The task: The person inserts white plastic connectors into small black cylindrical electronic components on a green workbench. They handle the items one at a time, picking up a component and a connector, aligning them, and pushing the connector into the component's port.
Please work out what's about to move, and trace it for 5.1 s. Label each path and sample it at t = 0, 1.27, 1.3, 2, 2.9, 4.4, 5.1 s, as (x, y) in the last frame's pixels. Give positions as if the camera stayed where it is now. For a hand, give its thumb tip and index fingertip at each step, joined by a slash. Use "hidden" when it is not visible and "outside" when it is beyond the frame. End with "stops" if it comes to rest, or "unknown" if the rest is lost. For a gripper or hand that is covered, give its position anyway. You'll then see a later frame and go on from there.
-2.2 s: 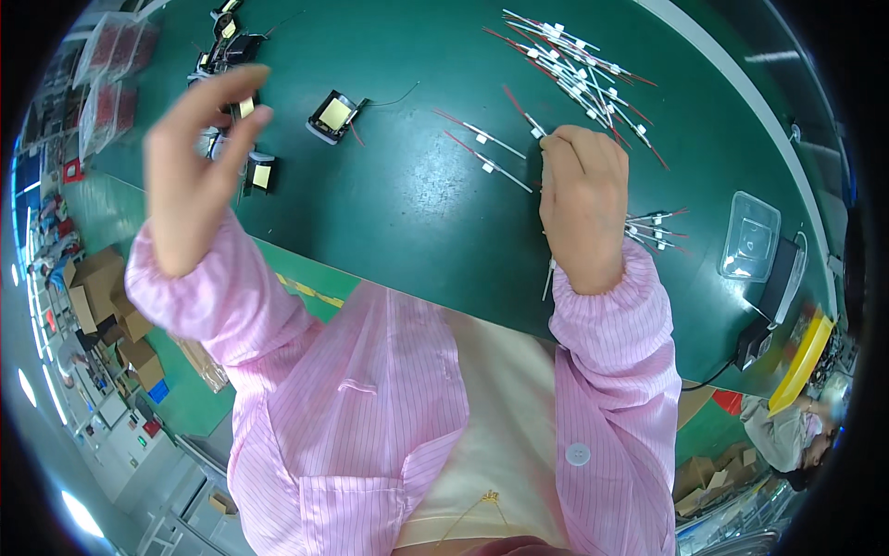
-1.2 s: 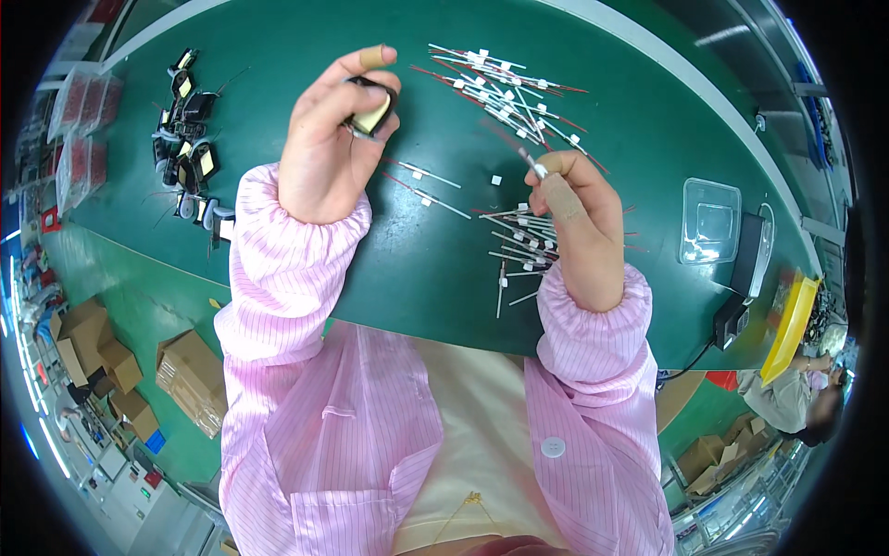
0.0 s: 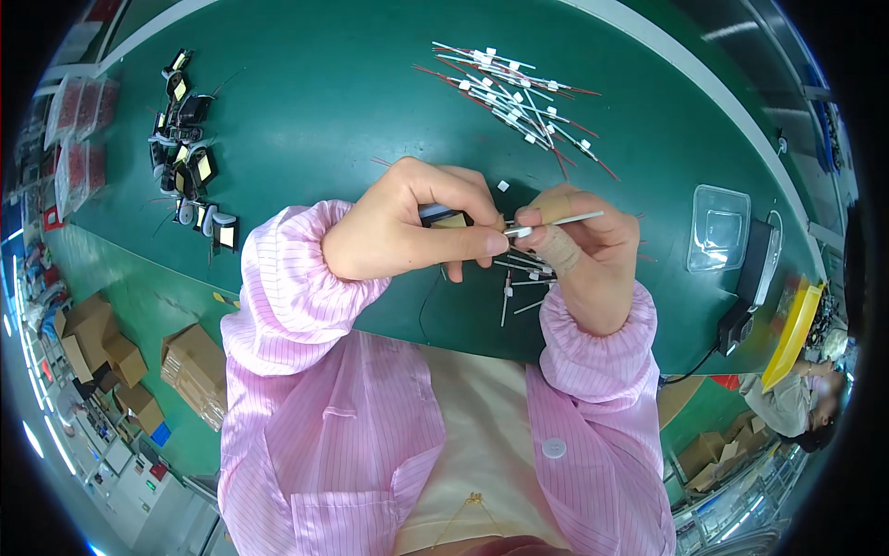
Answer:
black component with grey cap and yellow label: (444, 220) (458, 189) (456, 188) (489, 216) (512, 216) (515, 227) (481, 223)
white connector with red wires: (524, 231) (609, 212) (617, 208) (619, 219) (609, 257) (582, 262) (525, 222)
left hand: (493, 247)/(498, 250) (472, 224)/(501, 175) (469, 220)/(500, 156) (500, 251)/(520, 164) (508, 235)/(527, 180) (504, 237)/(529, 192) (497, 237)/(526, 183)
right hand: (525, 237)/(523, 216) (557, 210)/(560, 206) (571, 203)/(573, 199) (568, 212)/(569, 200) (552, 239)/(568, 226) (537, 239)/(555, 229) (539, 231)/(546, 215)

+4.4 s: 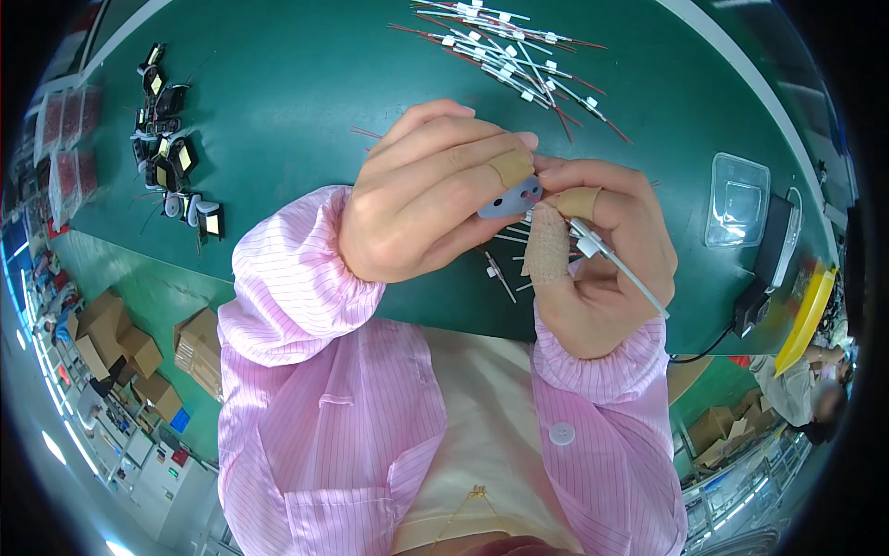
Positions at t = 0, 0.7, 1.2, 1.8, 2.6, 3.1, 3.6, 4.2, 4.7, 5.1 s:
black component with grey cap and yellow label: (507, 199) (476, 194) (467, 187) (462, 167) (427, 107) outside outside stops
white connector with red wires: (589, 242) (523, 193) (518, 191) (516, 184) (461, 135) outside outside stops
black component with grey cap and yellow label: hidden hidden hidden hidden hidden hidden hidden hidden (233, 43) (306, 131)
white connector with red wires: hidden hidden hidden hidden hidden (490, 149) (486, 151) (480, 155) (467, 160) (548, 196)
left hand: (500, 209)/(524, 157) (492, 209)/(521, 146) (474, 220)/(509, 160) (471, 203)/(491, 157) (420, 144)/(435, 111) outside (159, 117)/(154, 102) (170, 42)/(153, 27) (232, 66)/(224, 50) (295, 176)/(288, 131)
right hand: (537, 211)/(556, 200) (538, 201)/(547, 184) (526, 201)/(534, 181) (525, 197)/(527, 189) (491, 193)/(508, 139) (460, 210)/(444, 165) (472, 186)/(463, 153) (523, 185)/(487, 156) (515, 212)/(476, 181) (547, 214)/(533, 180)

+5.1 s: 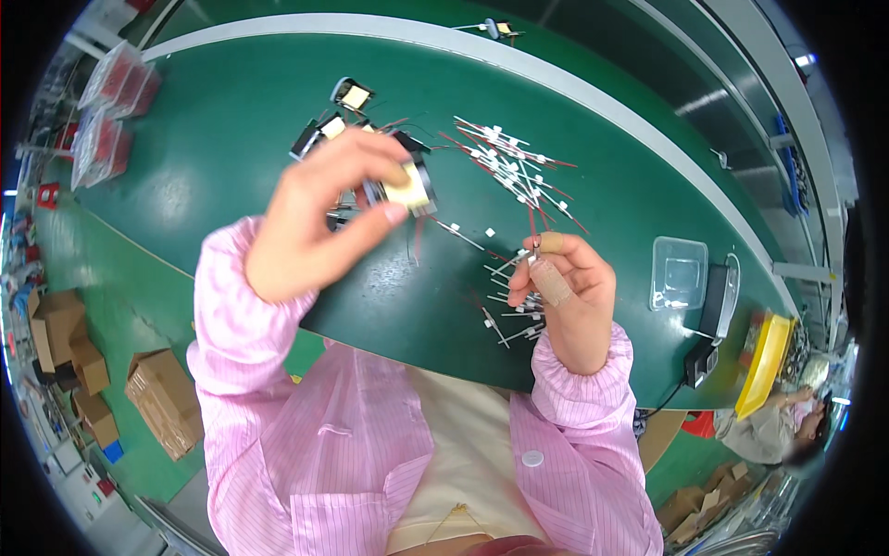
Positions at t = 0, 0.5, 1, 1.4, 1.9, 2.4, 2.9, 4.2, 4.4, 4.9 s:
black component with grey cap and yellow label: (404, 188) (492, 220) (466, 205) (473, 220) (463, 200) (473, 215) (499, 242) (505, 251) stops
white connector with red wires: (533, 256) (538, 252) (516, 272) (510, 266) (542, 241) (561, 266) (580, 260) (562, 283) stops
left hand: (385, 214)/(395, 184) (490, 235)/(517, 198) (489, 266)/(493, 248) (492, 267)/(496, 253) (486, 246)/(491, 244) (490, 259)/(496, 264) (494, 259)/(514, 170) (494, 267)/(511, 153) (500, 266)/(514, 162) (503, 265)/(517, 170)
right hand: (533, 267)/(524, 246) (545, 260)/(534, 241) (520, 276)/(520, 266) (515, 270)/(516, 263) (543, 257)/(546, 229) (520, 264)/(526, 255) (538, 255)/(543, 243) (522, 272)/(541, 258) stops

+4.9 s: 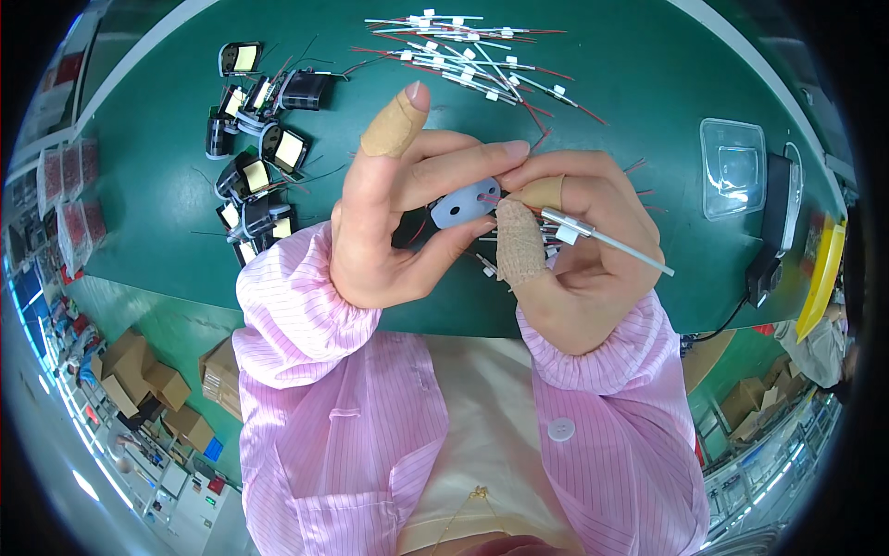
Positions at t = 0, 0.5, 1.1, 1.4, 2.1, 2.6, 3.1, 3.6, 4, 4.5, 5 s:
white connector with red wires: (567, 229) (567, 233) (556, 229) (558, 230) (557, 231) (555, 232) (552, 234) (555, 235) (555, 231) (547, 223) (539, 215)
left hand: (479, 206)/(415, 74) (470, 211)/(401, 69) (464, 207)/(402, 58) (467, 210)/(403, 52) (472, 212)/(410, 46) (471, 212)/(412, 45) (470, 211)/(414, 52) (466, 214)/(380, 61) (467, 215)/(379, 61) (470, 218)/(389, 61) (468, 232)/(487, 136)

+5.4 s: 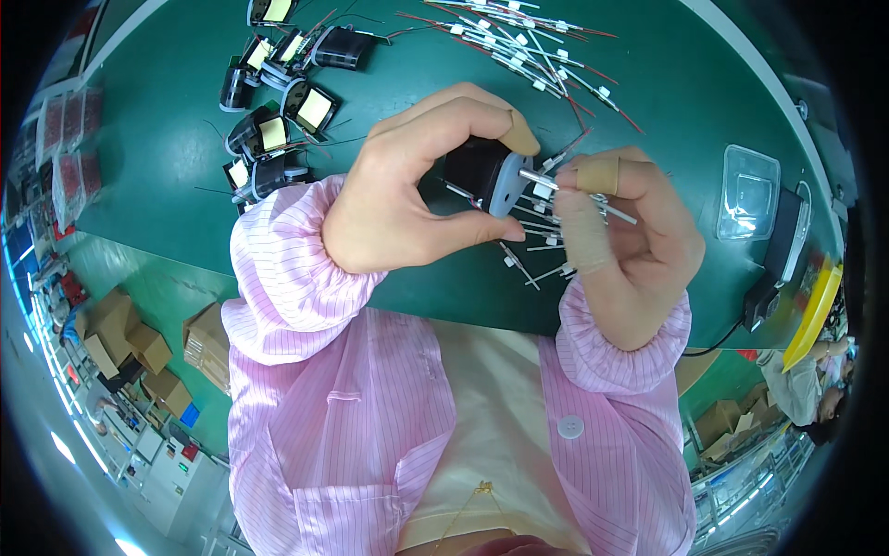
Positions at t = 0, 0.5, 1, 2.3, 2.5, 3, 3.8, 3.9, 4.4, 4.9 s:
black component with grey cap and yellow label: (343, 47) (343, 47) (343, 47) (343, 47) (348, 37) (364, 7) (254, 15) (252, 15) (219, 52) (445, 117)
white connector with red wires: hidden hidden hidden (445, 140) (445, 140) (445, 139) (482, 136) (487, 136) (495, 120) (555, 151)
left hand: (507, 236)/(525, 141) (496, 209)/(531, 143) (491, 190)/(514, 149) outside (336, 36)/outside (360, 6)/outside (284, 10)/outside (280, 11)/outside (241, 36)/outside (435, 123)/(489, 80)
right hand: (566, 195)/(576, 172) (555, 185)/(557, 170) (542, 195)/(554, 178) (529, 190)/(549, 116) (520, 200)/(518, 166) (491, 179)/(483, 161) (489, 158)/(491, 148) (487, 156)/(498, 147) (497, 136)/(505, 127) (580, 135)/(558, 119)

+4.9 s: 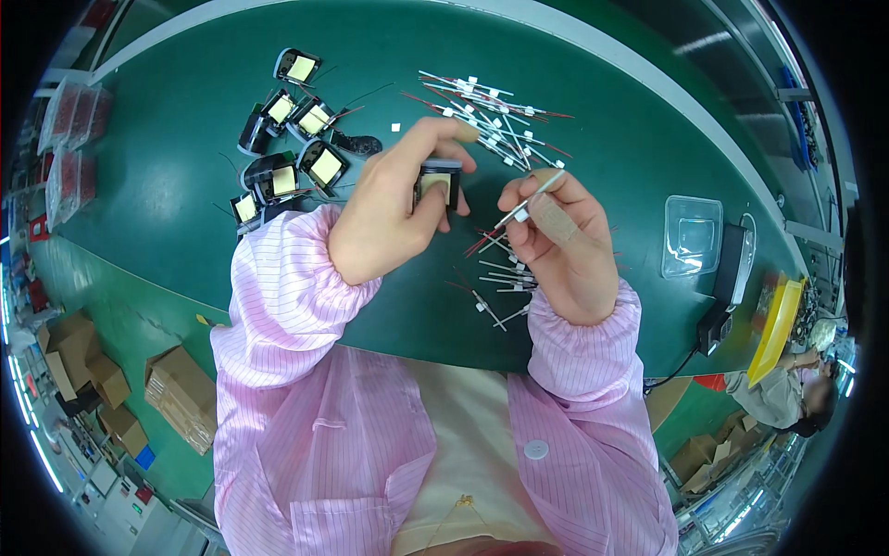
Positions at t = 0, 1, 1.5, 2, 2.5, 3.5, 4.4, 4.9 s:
black component with grey cap and yellow label: (438, 185) (432, 209) (441, 198) (438, 198) (470, 205) (481, 225) stops
white connector with red wires: (521, 213) (520, 219) (544, 224) (552, 225) (580, 209) (574, 245) (569, 251) (552, 253)
left hand: (427, 189)/(472, 156) (469, 231)/(480, 230) (469, 234)/(480, 228) (465, 232)/(480, 222) (468, 227)/(486, 136) (477, 244)/(506, 151) (472, 243)/(505, 142) (473, 242)/(508, 149)
right hand: (540, 199)/(524, 188) (540, 213)/(534, 200) (495, 240)/(499, 218) (503, 234)/(505, 220) (535, 209)/(537, 196) (523, 234)/(530, 220) (516, 239)/(530, 225) (506, 240)/(524, 227)

